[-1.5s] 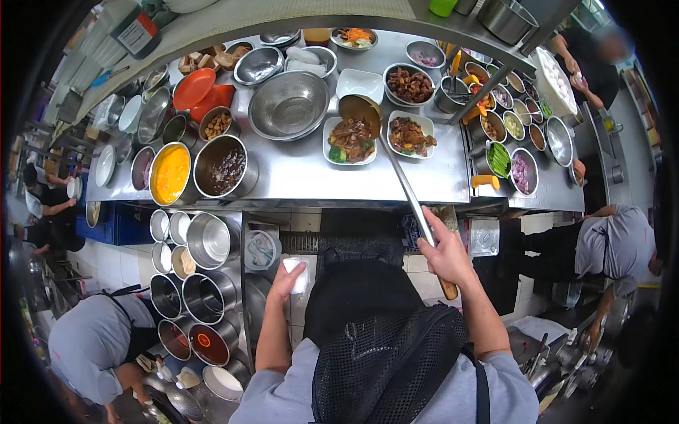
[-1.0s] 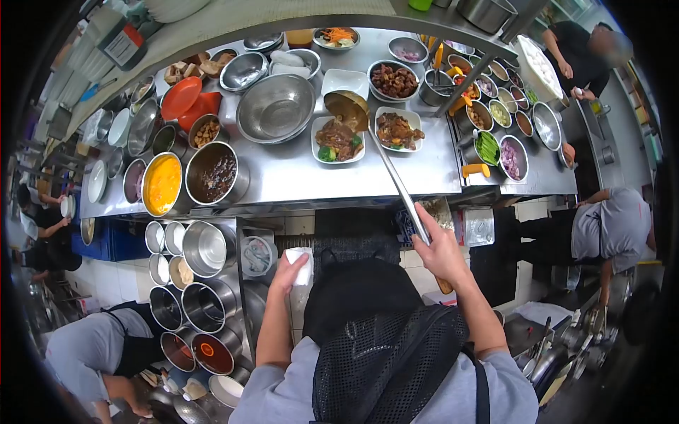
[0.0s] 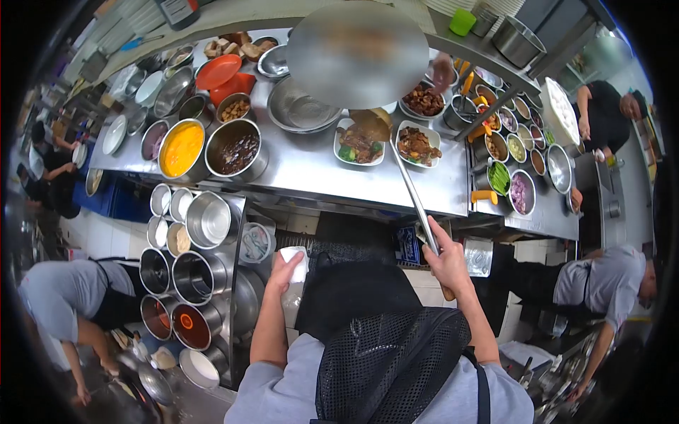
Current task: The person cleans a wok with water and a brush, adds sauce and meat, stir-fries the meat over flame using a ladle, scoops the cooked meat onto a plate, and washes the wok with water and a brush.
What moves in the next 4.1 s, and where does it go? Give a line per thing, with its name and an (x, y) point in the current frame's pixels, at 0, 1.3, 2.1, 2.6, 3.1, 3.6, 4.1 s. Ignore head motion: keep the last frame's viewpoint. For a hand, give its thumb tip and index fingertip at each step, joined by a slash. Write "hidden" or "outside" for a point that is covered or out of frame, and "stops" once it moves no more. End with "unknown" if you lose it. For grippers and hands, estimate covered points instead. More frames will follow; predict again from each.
long metal ladle with wooden handle: (406, 178) outside outside outside outside outside outside
white folded cloth: (294, 263) outside outside stops
left hand: (302, 253)/(295, 249) outside outside outside outside outside outside
right hand: (429, 247)/(431, 216) outside outside outside outside outside outside

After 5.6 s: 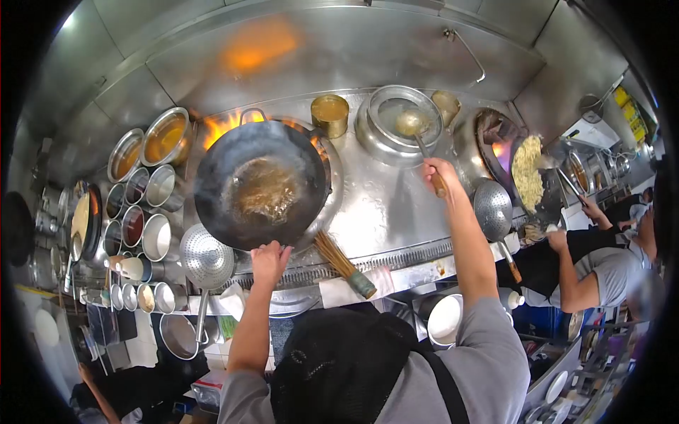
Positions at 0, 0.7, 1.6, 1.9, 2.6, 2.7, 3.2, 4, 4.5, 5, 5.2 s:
long metal ladle with wooden handle: (422, 148) (265, 225) (194, 237) (179, 242) (204, 237) (203, 231) (182, 221) (187, 226) (198, 233) (195, 227) (207, 225)
bamboo wok brush with green grip: (345, 265) (345, 265) (287, 187) (278, 187) (279, 193) (277, 163) (272, 197) (274, 200) (274, 189) (282, 169) (284, 190)
left hand: (289, 252)/(279, 253) (284, 297)/(266, 274) (157, 271)/(158, 270) (163, 267)/(159, 269) (161, 268)/(161, 271) (163, 266)/(163, 269) (163, 251)/(159, 253) (175, 258)/(170, 259) (164, 269)/(161, 270) (172, 267)/(167, 267) (182, 270)/(178, 268)
right hand: (426, 159)/(429, 163) (287, 240)/(287, 239) (288, 222)/(295, 197) (296, 207)/(282, 184) (293, 201)/(280, 185) (285, 183)/(278, 162) (265, 210)/(271, 198) (262, 207)/(270, 204) (292, 206)/(281, 182) (294, 196)/(286, 172) (293, 207)/(288, 184)

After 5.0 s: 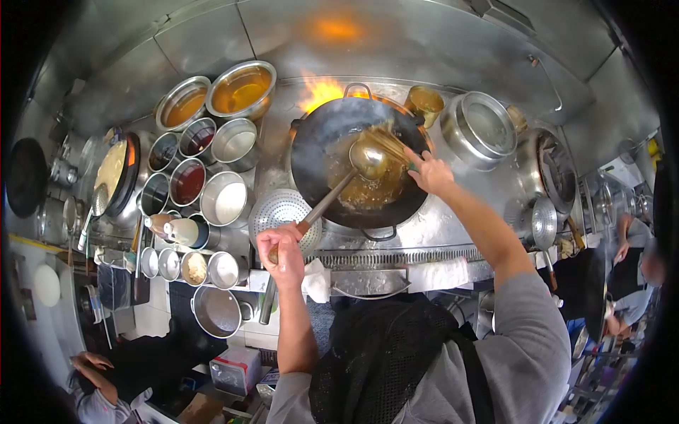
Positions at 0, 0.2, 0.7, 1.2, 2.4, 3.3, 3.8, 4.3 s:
long metal ladle with wooden handle: (335, 191) (338, 191) (337, 202) (348, 205) (381, 222) (354, 221) (356, 211) (357, 206)
bamboo wok brush with green grip: (394, 148) (387, 169) (392, 157) (353, 174) (465, 132) (448, 156) (399, 130) (361, 183)
left hand: (290, 236)/(281, 236) (293, 240)/(285, 237) (307, 256)/(322, 260) (318, 252)/(340, 253) (318, 286)/(322, 266) (318, 284)/(316, 261) (321, 278)/(321, 260) (343, 269)/(346, 263)
right hand: (413, 177)/(408, 152) (403, 188)/(401, 164) (418, 179)/(410, 152) (387, 198)/(375, 173) (500, 163)/(486, 135) (472, 187)/(474, 158) (414, 168)/(414, 142) (390, 206)/(384, 180)

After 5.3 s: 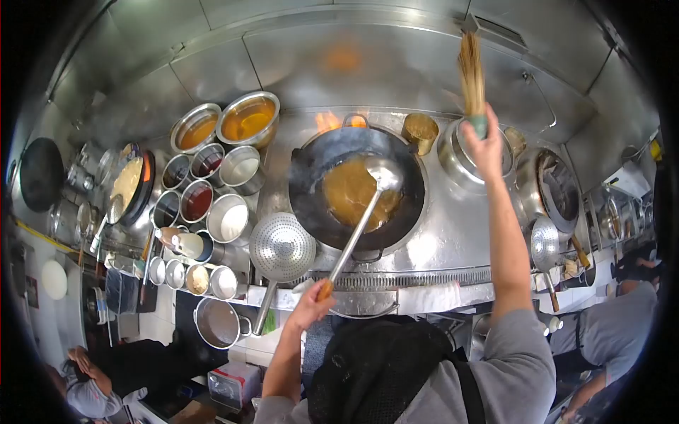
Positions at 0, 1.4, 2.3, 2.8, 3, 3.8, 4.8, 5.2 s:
long metal ladle with wooden handle: (361, 226) (440, 264) (433, 259) stops
white folded cloth: (303, 287) (303, 287) (283, 265) (335, 248) (333, 242) (332, 243) (333, 236) (333, 233)
bamboo wok brush with green grip: (473, 85) (452, 209) (346, 174) (401, 207) (364, 184) (370, 230) (332, 216) (375, 177)
left hand: (337, 303)/(333, 284) (429, 322)/(425, 317) (307, 282)/(308, 275) (357, 249)/(358, 248) (360, 251)/(363, 249) (354, 256)/(358, 253) stops
right hand: (459, 133)/(472, 108) (461, 238)/(469, 219) (350, 191)/(360, 180) (425, 209)/(415, 194) (374, 201)/(374, 187) (402, 237)/(392, 218) (346, 223)/(348, 209) (386, 192)/(388, 182)

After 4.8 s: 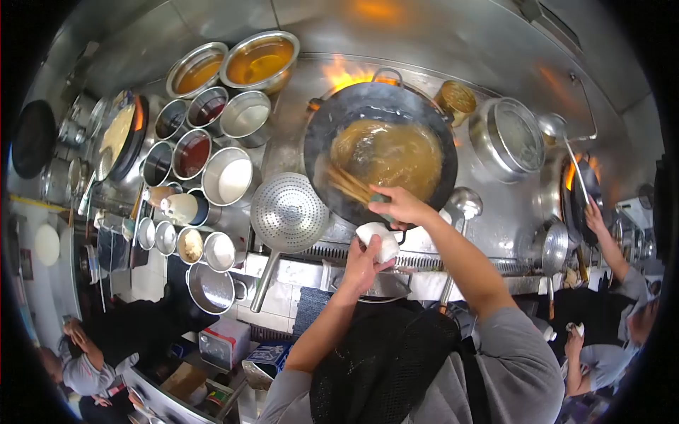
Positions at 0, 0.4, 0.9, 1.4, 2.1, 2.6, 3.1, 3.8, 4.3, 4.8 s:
bamboo wok brush with green grip: (356, 189) (407, 147) (428, 149) (380, 209) (416, 155) (423, 145) (399, 209) (420, 143) (392, 208) (347, 147)
right hand: (373, 200)/(375, 181) (418, 167)/(421, 154) (442, 174)/(439, 151) (407, 228)/(400, 205) (429, 168)/(424, 149) (430, 167)/(431, 145) (422, 226)/(413, 202) (436, 168)/(434, 147) (413, 230)/(408, 204) (362, 176)/(369, 155)

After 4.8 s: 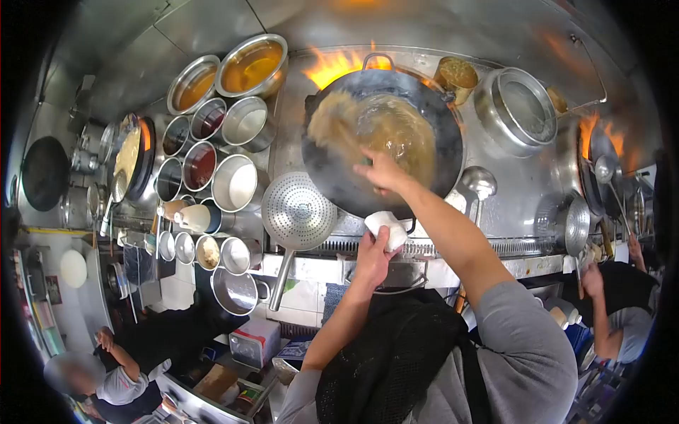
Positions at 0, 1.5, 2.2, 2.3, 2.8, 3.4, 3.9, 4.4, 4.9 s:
white folded cloth: (386, 228) (388, 228) (406, 247) (409, 248) (424, 248) (393, 231) (376, 228) (382, 251) (379, 227)
large black two-handled wok: (382, 144) (392, 149) (402, 154) (410, 152) (466, 154) (416, 137) (395, 152) (393, 145) (390, 141)
bamboo wok brush with green grip: (344, 140) (487, 159) (465, 211) (439, 186) (508, 190) (488, 160) (506, 257) (507, 226) (531, 108)
left hand: (385, 227)/(388, 223) (390, 217)/(392, 215) (415, 244)/(396, 230) (414, 243)/(387, 230) (430, 249)/(410, 227) (396, 225)/(384, 211) (382, 216)/(384, 213) (387, 247)/(376, 239) (384, 221)/(371, 212)
right hand: (362, 167)/(368, 145) (496, 196)/(500, 173) (462, 243)/(464, 222) (443, 208)/(441, 193) (525, 202)/(504, 179) (493, 194)/(500, 169) (498, 291)/(519, 268) (497, 261)/(520, 237) (539, 150)/(550, 122)

